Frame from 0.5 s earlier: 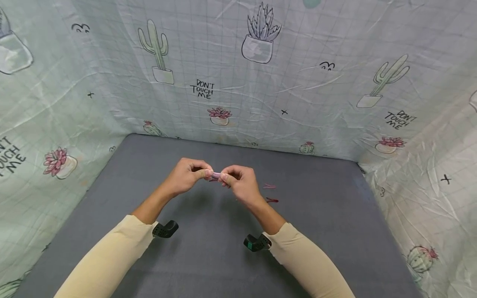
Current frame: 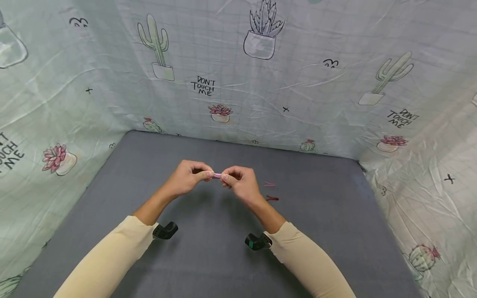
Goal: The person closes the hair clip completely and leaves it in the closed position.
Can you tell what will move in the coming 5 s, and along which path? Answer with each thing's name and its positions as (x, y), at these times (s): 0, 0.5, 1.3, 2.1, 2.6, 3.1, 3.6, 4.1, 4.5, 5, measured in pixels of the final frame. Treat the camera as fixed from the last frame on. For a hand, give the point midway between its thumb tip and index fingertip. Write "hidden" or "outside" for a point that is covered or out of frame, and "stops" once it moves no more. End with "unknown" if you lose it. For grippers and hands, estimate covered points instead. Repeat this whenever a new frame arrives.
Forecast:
pink snap hair clip: (217, 175) (216, 177) (215, 182) (213, 186) (213, 188) (211, 190) stops
left hand: (212, 175) (211, 177) (211, 182) (208, 185) (208, 188) (207, 190) stops
right hand: (219, 177) (218, 178) (217, 183) (214, 186) (214, 189) stops

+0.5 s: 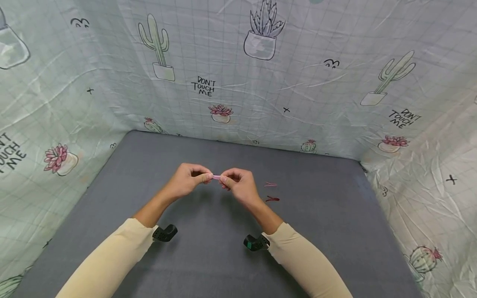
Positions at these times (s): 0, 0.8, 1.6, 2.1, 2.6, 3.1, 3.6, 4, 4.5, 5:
pink snap hair clip: (216, 177) (216, 182) (214, 186) (213, 189) (212, 190) stops
left hand: (211, 177) (211, 183) (208, 186) (208, 189) (207, 190) stops
right hand: (218, 179) (218, 184) (215, 187) (214, 189) stops

